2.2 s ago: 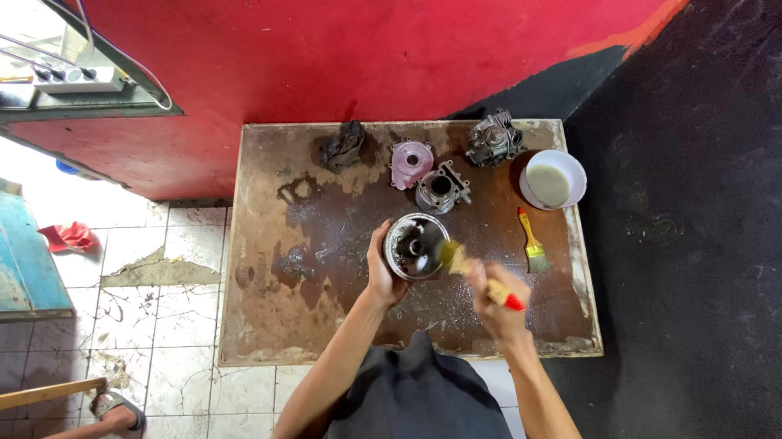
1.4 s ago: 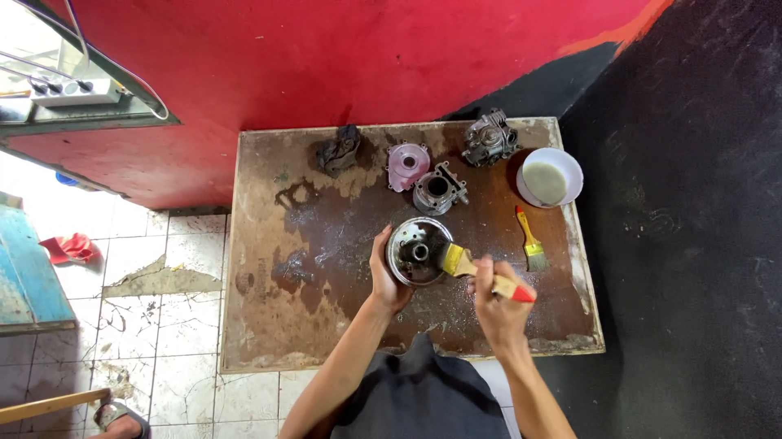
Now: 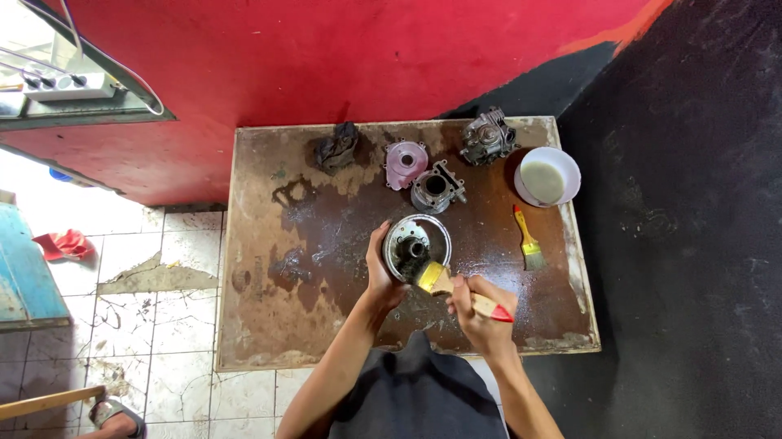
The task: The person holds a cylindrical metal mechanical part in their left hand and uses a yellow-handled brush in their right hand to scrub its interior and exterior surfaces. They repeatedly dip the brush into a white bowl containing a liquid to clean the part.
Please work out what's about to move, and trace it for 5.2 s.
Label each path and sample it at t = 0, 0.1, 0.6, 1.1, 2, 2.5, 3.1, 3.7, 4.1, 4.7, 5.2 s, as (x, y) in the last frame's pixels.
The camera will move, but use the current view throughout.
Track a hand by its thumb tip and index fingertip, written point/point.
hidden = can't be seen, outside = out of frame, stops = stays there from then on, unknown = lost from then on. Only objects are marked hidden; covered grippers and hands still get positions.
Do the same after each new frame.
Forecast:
round metal flywheel rotor: (417, 249) (416, 250) (419, 247) (421, 252) (415, 249) (421, 251) (414, 245) (411, 246) (411, 251) (419, 242) (423, 224)
paintbrush with pale red-tipped handle: (455, 289) (474, 277) (456, 288) (480, 271) (474, 272) (534, 227) (525, 226) (495, 252) (490, 266) (505, 247) (531, 224)
white plastic bowl: (547, 177) (547, 177) (547, 177) (547, 177) (547, 177) (547, 177) (541, 172) (507, 211) (488, 237) stops
left hand: (384, 225)/(415, 225) (382, 226)/(419, 226) (385, 224)/(418, 225) (386, 226)/(425, 226) (381, 226)/(417, 223) (389, 225)/(431, 227) (384, 220)/(426, 222) (381, 222)/(423, 223) (381, 227)/(423, 228) (385, 216)/(434, 214) (386, 198)/(431, 193)
right hand: (458, 279)/(455, 295) (483, 265)/(473, 274) (461, 281)/(454, 293) (487, 263)/(477, 274) (485, 267)/(472, 275) (556, 207)/(542, 223) (523, 202)/(533, 198) (483, 242)/(494, 251) (491, 249)/(508, 267) (514, 246)/(508, 254) (560, 236)/(541, 239)

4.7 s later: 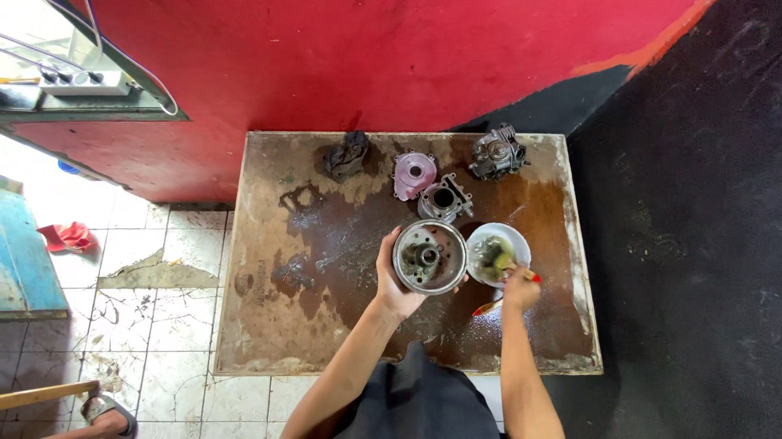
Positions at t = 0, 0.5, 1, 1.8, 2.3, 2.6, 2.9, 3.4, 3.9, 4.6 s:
round metal flywheel rotor: (429, 256) (433, 238) (438, 241) (431, 242) (425, 235) (419, 234) (420, 235) (422, 240) stops
paintbrush with pale red-tipped handle: (511, 265) (541, 246) (468, 269) (454, 281) (473, 273) (469, 283) (467, 283) (496, 274) (469, 279) (467, 279)
left hand: (397, 228)/(445, 229) (398, 210)/(443, 208) (401, 213)/(432, 210) (396, 211)/(429, 210) (389, 208)/(421, 201) (379, 208)/(415, 203) (396, 222)/(412, 205) (379, 215)/(417, 206) (387, 216)/(421, 213) (387, 219)/(421, 214)
right hand: (519, 264)/(513, 271) (570, 260)/(551, 261) (471, 275)/(467, 279) (463, 288)/(464, 285) (484, 267)/(478, 279) (500, 270)/(489, 284) (489, 281)/(481, 291) (505, 266)/(494, 275) (484, 272)/(475, 282) (486, 275)/(474, 280)

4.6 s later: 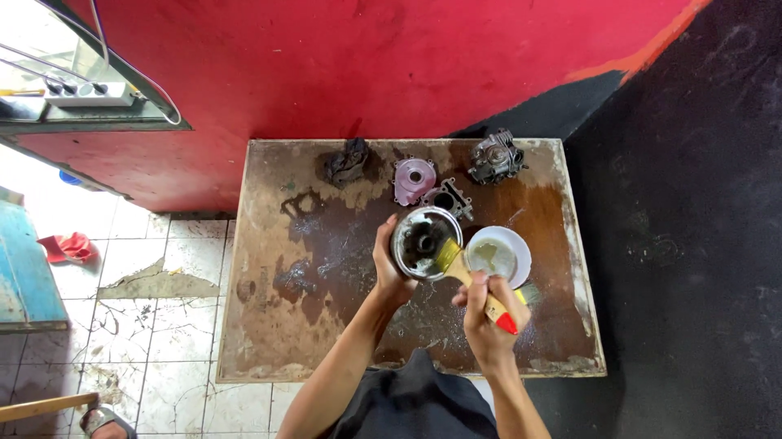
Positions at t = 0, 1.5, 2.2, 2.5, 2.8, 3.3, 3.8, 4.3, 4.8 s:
round metal flywheel rotor: (426, 244) (431, 258) (427, 256) (422, 249) (424, 249) (420, 249) (416, 245) (412, 236) (414, 226)
paintbrush with pale red-tipped handle: (468, 278) (491, 277) (471, 278) (472, 278) (470, 291) (471, 290) (477, 281) (449, 311) (475, 305)
left hand: (388, 221)/(422, 216) (396, 232)/(434, 233) (391, 227)/(424, 224) (387, 222)/(427, 226) (386, 223)/(422, 220) (381, 223)/(418, 220) (375, 224)/(406, 216) (367, 218)/(405, 210) (373, 213)/(434, 203)
right hand: (487, 274)/(475, 280) (503, 277)/(491, 283) (474, 278)/(469, 293) (480, 275)/(470, 291) (481, 286)/(475, 300) (492, 287)/(486, 302) (486, 276)/(476, 288) (474, 311)/(471, 323) (497, 319)/(483, 325)

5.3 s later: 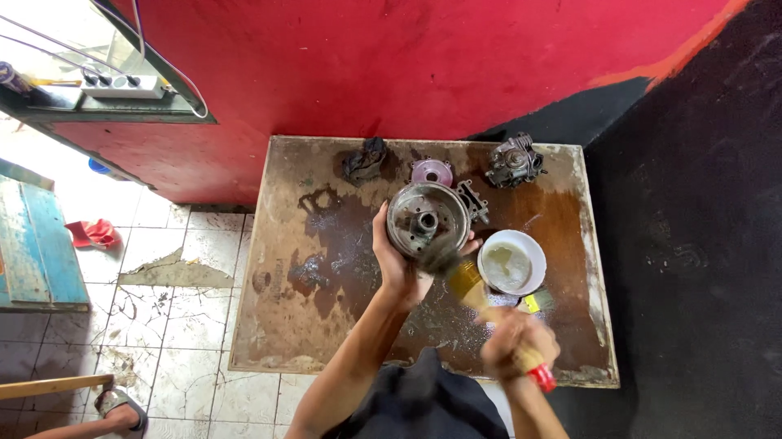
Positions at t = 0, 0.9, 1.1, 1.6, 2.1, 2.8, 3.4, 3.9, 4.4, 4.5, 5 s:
round metal flywheel rotor: (428, 221) (447, 235) (451, 247) (453, 247) (411, 247) (432, 249) (421, 245) (427, 236) (438, 229) (434, 232) (436, 240)
paintbrush with pale red-tipped handle: (486, 310) (472, 302) (503, 283) (497, 292) (564, 294) (554, 333) stops
paintbrush with yellow-orange red-tipped handle: (524, 305) (524, 305) (524, 305) (524, 305) (524, 305) (544, 275) (531, 250) (539, 262) (423, 242) (418, 248) (413, 247)
left hand: (384, 204)/(445, 196) (420, 219)/(447, 198) (419, 222)/(453, 206) (422, 222)/(454, 212) (382, 226)/(410, 215) (404, 226)/(434, 217) (386, 223)/(425, 209) (393, 211)/(440, 204) (401, 208)/(425, 207) (398, 209)/(427, 204) (404, 212)/(438, 201)
right hand: (519, 314)/(507, 329) (510, 307)/(501, 322) (519, 294)/(504, 299) (509, 301)/(495, 296) (537, 308)/(546, 296) (508, 320)/(504, 291) (546, 273)/(547, 275) (568, 288)/(557, 284) (465, 256)/(465, 259) (469, 260)/(468, 268) (484, 266)/(485, 274)

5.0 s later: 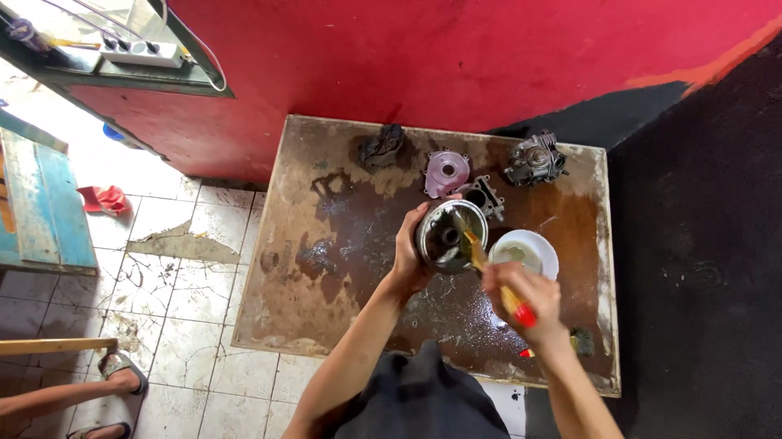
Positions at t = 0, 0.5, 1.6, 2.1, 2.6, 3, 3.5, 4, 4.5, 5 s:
paintbrush with yellow-orange red-tipped handle: (489, 271) (528, 250) (511, 289) (549, 304) (577, 306) (562, 301) (567, 349) (522, 336) (525, 299) (557, 339)
left hand: (422, 206)/(458, 197) (406, 208)/(441, 189) (401, 215)/(436, 197) (418, 214)/(454, 194) (401, 208)/(434, 203) (415, 204)/(449, 199) (422, 207)/(454, 185) (410, 207)/(446, 194) (425, 217)/(459, 205) (412, 204)/(447, 196)
right hand: (501, 268)/(501, 276) (512, 249)/(501, 259) (508, 274)/(496, 286) (511, 275)/(497, 285) (528, 265)/(512, 274) (523, 264)/(511, 277) (514, 278)/(507, 297) (491, 297)/(486, 313) (492, 269)/(485, 282) (518, 276)/(513, 292)

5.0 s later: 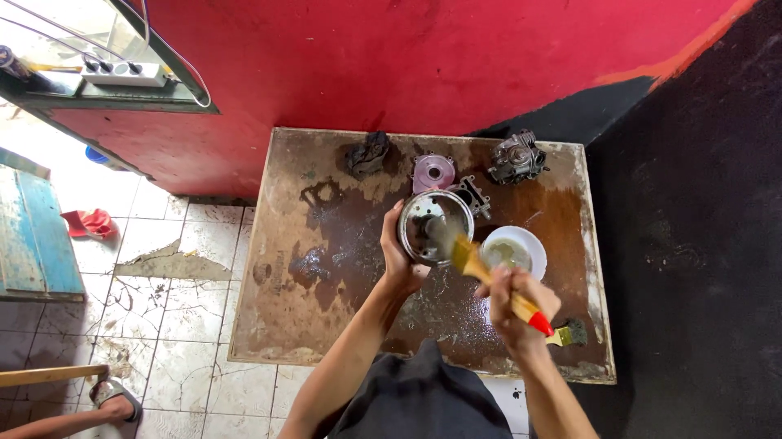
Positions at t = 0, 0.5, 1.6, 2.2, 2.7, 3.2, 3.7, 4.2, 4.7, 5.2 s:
round metal flywheel rotor: (435, 227) (452, 237) (436, 244) (439, 250) (451, 254) (441, 251) (442, 245) (434, 234) (429, 239) (427, 235)
paintbrush with yellow-orange red-tipped handle: (489, 277) (470, 276) (457, 291) (446, 298) (470, 281) (499, 261) (462, 289) (470, 287) (502, 262) (484, 284)
left hand: (396, 206)/(430, 196) (414, 210)/(447, 197) (400, 219)/(435, 207) (403, 222)/(437, 215) (417, 227)/(453, 216) (408, 223)/(443, 213) (404, 219)/(444, 206) (393, 212)/(430, 198) (387, 218)/(425, 196) (384, 216)/(418, 193)
right hand: (501, 268)/(498, 284) (486, 265)/(476, 279) (469, 293)/(460, 306) (493, 267)/(483, 284) (490, 283)/(481, 293) (523, 255)/(506, 262) (491, 294)/(463, 306) (484, 284)/(473, 295) (524, 251)/(511, 264) (497, 272)/(485, 285)

